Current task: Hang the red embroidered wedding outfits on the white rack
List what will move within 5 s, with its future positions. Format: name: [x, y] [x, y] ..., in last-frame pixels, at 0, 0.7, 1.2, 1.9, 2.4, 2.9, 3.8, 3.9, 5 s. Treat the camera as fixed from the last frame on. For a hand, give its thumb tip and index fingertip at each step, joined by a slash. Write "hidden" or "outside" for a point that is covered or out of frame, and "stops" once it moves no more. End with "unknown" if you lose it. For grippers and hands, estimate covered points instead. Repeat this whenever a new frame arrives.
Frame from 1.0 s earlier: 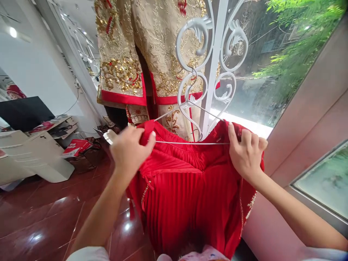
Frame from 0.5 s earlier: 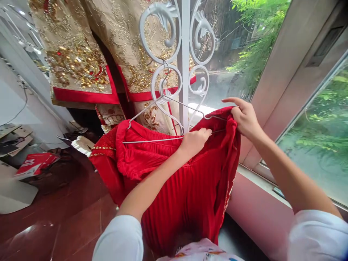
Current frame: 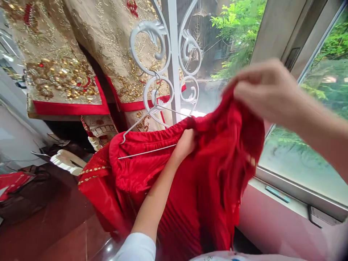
red embroidered pleated skirt: [182, 181] [176, 193] [168, 188] [179, 181] [177, 183] [157, 186] [167, 181] [167, 186] [170, 190]
left hand: [197, 139]/[202, 141] [110, 171]/[96, 162] unknown
right hand: [236, 102]/[224, 109] [144, 127]/[137, 123] [121, 129]/[126, 133] [132, 128]/[130, 133] [124, 128]/[123, 131] [116, 111]/[110, 112] [194, 116]/[195, 127] [195, 112]/[194, 122] [190, 122]/[187, 125]

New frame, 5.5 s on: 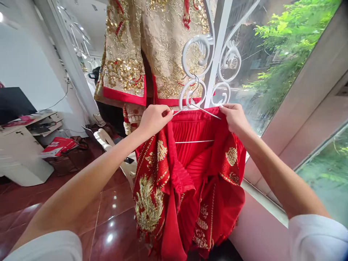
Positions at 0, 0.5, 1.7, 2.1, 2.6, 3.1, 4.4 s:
red embroidered pleated skirt: [188, 181] [189, 179] [197, 174] [191, 177] [203, 179] [193, 170] [194, 167]
left hand: [173, 113]/[170, 117] [169, 129]/[161, 140] [210, 145]/[209, 148] [206, 177]/[204, 170] [180, 178]/[180, 172] [163, 184]/[157, 178] [186, 219]/[186, 216]
right hand: [218, 106]/[219, 114] [223, 135]/[227, 124] [231, 171]/[229, 174] [246, 172]/[243, 163] [281, 152]/[275, 149] unknown

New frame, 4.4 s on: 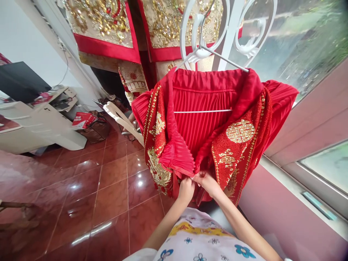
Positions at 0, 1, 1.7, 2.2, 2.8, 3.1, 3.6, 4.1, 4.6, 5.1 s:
left hand: [192, 181]/[192, 179] [189, 179]/[189, 181] [188, 180]/[184, 186] [193, 160]/[193, 168] [196, 178]/[198, 186] [205, 186]/[206, 196] [198, 167]/[197, 168] [198, 178]/[192, 176] [195, 175]/[197, 174] [198, 177]/[205, 172]
right hand: [190, 176]/[197, 181] [193, 168]/[194, 172] [208, 168]/[214, 180] [205, 155]/[205, 161] [202, 168]/[200, 174] [200, 175]/[199, 178] [206, 175]/[205, 167] [203, 171]/[205, 169] [201, 166]/[202, 165] [198, 164]/[195, 160]

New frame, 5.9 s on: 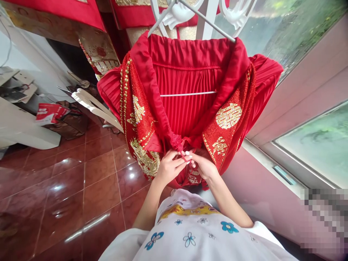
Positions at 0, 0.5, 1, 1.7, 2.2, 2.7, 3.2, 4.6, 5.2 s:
red embroidered pleated skirt: [186, 116] [181, 113] [185, 115] [187, 117] [186, 120] [184, 125] [185, 129] [187, 135] [186, 139]
left hand: [186, 161]/[192, 158] [188, 163]/[185, 162] [184, 166]/[180, 161] [105, 157]/[101, 164] unknown
right hand: [186, 152]/[188, 157] [188, 161]/[189, 160] [188, 161]/[191, 163] [207, 159]/[210, 171] unknown

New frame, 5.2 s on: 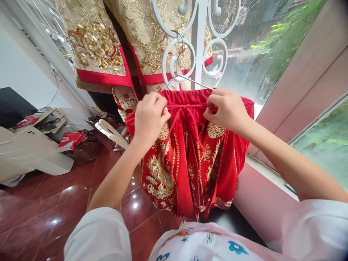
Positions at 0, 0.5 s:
left hand: [166, 109]/[168, 109] [170, 102]/[165, 102]
right hand: [206, 106]/[206, 108] [200, 96]/[208, 99]

